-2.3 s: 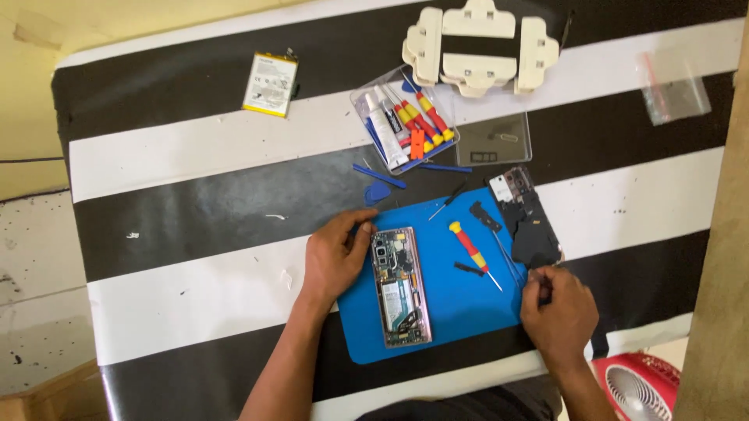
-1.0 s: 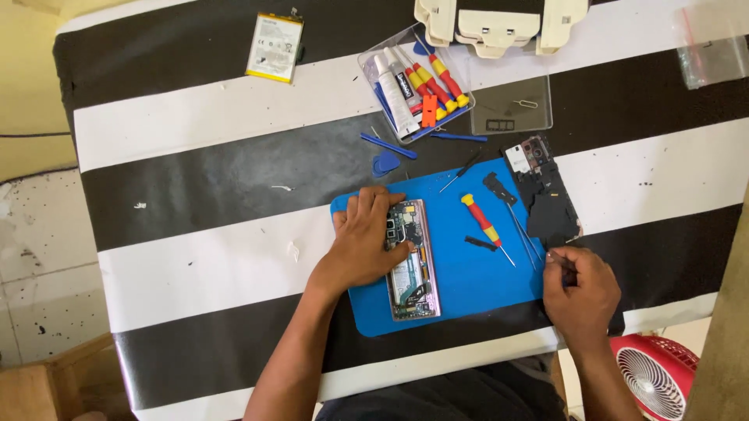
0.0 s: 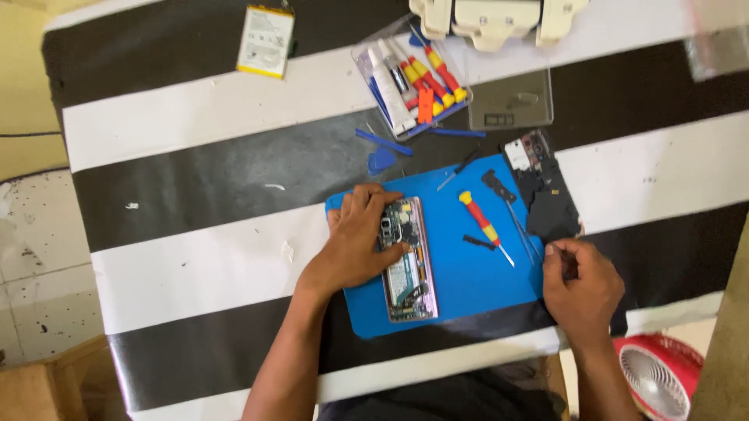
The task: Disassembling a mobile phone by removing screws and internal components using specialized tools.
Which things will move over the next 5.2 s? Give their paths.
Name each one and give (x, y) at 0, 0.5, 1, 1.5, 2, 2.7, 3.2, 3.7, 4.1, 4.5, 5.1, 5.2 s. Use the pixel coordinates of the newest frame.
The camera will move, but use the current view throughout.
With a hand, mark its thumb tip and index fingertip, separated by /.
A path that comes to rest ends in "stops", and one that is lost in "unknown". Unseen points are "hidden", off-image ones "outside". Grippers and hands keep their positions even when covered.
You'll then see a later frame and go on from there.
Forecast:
metal tweezers: (566, 261) (565, 260) (565, 259) (564, 260) (558, 288) (478, 268) (464, 281) (463, 282) (462, 287) (458, 303) (471, 294) (473, 288)
left hand: (406, 248)/(401, 198) (427, 279)/(393, 191) (427, 271)/(392, 191) (419, 271)/(397, 191) (423, 262)/(396, 193) (425, 269)/(398, 195) (423, 271)/(398, 195) (426, 273)/(400, 197) (425, 273)/(400, 197) (424, 292)/(395, 191) stops
right hand: (551, 251)/(556, 248) (550, 250)/(554, 246) (550, 251)/(553, 248) (551, 252)/(553, 247) (539, 293)/(530, 281) (457, 273)/(459, 262) (448, 282)/(450, 278) (451, 279)/(455, 276) (454, 286)/(457, 280) (449, 301)/(455, 294) (462, 288)/(463, 288) (468, 279)/(468, 282)

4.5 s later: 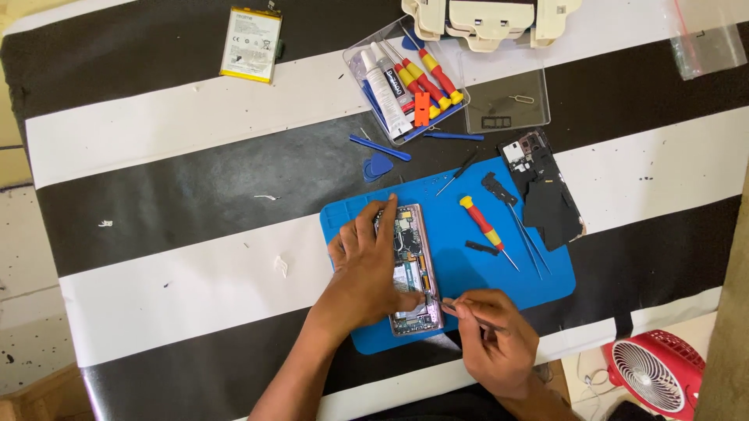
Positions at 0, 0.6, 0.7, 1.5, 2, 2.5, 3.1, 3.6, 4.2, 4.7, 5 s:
metal tweezers: (466, 313) (479, 304) (479, 297) (468, 285) (441, 291) (469, 275) (460, 281) (469, 265) (475, 256) (468, 267) (475, 256)
left hand: (427, 302)/(392, 198) (426, 302)/(394, 198) (425, 302)/(395, 198) (423, 268)/(397, 201) (418, 263)/(399, 205) stops
right hand: (457, 312)/(463, 304) (469, 298)/(469, 297) (474, 288)/(473, 290) (458, 278)/(464, 275) (431, 282)/(436, 283) (462, 271)/(462, 267) (448, 277)/(452, 271) (458, 263)/(459, 252) (472, 250)/(462, 250) (457, 262)/(452, 259) (468, 249)/(457, 252)

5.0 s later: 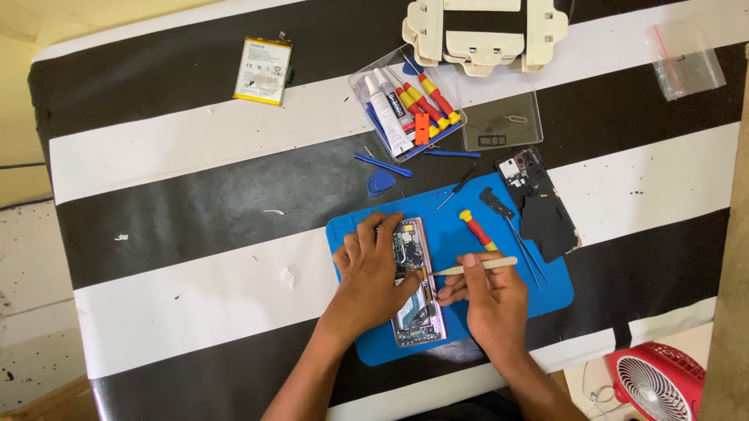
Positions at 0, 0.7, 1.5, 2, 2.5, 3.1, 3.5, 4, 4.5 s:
metal tweezers: (473, 267) (465, 309) (441, 302) (440, 297) (461, 299) (470, 256) (462, 257) (444, 276) (467, 251)
left hand: (418, 271)/(401, 218) (422, 270)/(400, 216) (423, 266)/(401, 217) (422, 266)/(402, 219) (421, 268)/(402, 219) (414, 284)/(400, 218) (415, 287)/(399, 218) (420, 279)/(401, 217) (417, 286)/(400, 218)
right hand: (466, 260)/(456, 262) (455, 309)/(458, 293) (443, 336)/(443, 319) (450, 328)/(446, 313) (467, 311)/(468, 292) (468, 249)/(448, 254) (454, 252)/(443, 251) (432, 275)/(429, 260) (462, 245)/(436, 252)

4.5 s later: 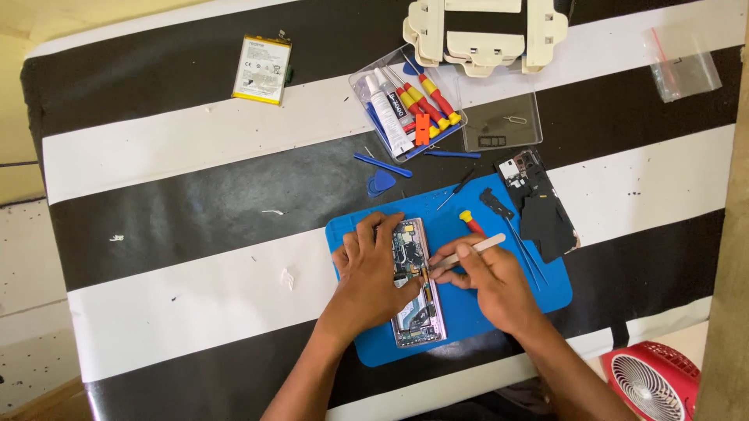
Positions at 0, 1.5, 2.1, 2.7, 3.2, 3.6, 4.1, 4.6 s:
metal tweezers: (467, 253) (427, 227) (431, 231) (457, 224) (464, 280) (456, 288) (436, 240) (432, 238)
right hand: (462, 246)/(436, 254) (427, 227)/(413, 184) (434, 235)/(419, 183) (460, 227)/(462, 175) (467, 283)/(491, 238) (460, 283)/(481, 231) (446, 236)/(456, 190) (443, 234)/(455, 187)

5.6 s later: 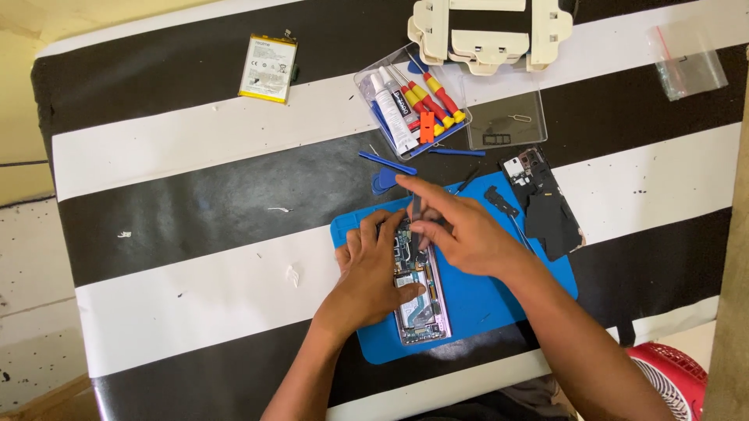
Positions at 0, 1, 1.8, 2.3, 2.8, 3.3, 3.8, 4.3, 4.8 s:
metal tweezers: (415, 226) (442, 241) (438, 226) (445, 244) (430, 266) (432, 234) (426, 226) (438, 219) (462, 259)
right hand: (420, 225)/(400, 178) (447, 243)/(448, 210) (444, 226)/(447, 181) (451, 242)/(456, 209) (442, 272)/(422, 260) (439, 238)/(428, 199) (434, 220)/(422, 177) (442, 220)/(433, 171) (474, 261)/(491, 226)

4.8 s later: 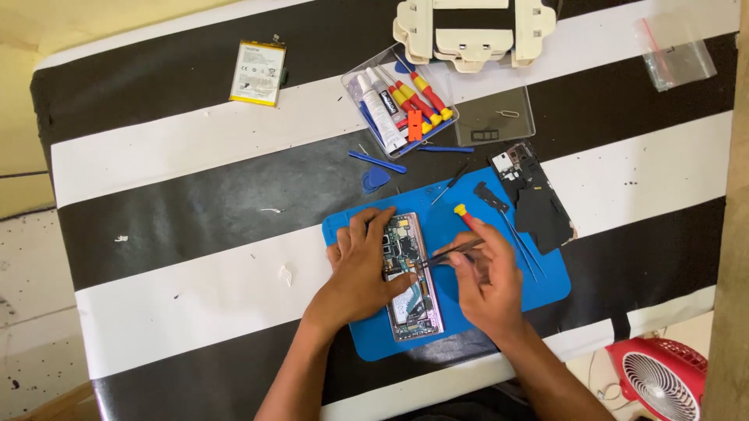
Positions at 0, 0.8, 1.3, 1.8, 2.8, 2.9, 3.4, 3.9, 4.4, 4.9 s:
metal tweezers: (448, 254) (452, 269) (456, 276) (449, 277) (456, 268) (463, 267) (455, 273) (463, 309) (460, 306) (473, 284)
left hand: (410, 285)/(392, 211) (420, 271)/(393, 210) (412, 275)/(394, 214) (424, 283)/(392, 212) (415, 276)/(392, 211) (418, 278)/(393, 212) (418, 294)/(391, 212) (423, 309)/(393, 211) stops
right hand: (461, 255)/(475, 220) (457, 273)/(470, 253) (459, 277)/(475, 247) (456, 275)/(467, 247) (456, 269)/(472, 251) (468, 266)/(487, 250) (456, 270)/(472, 254) (469, 318)/(483, 300) (459, 316)/(479, 295) (474, 285)/(495, 254)

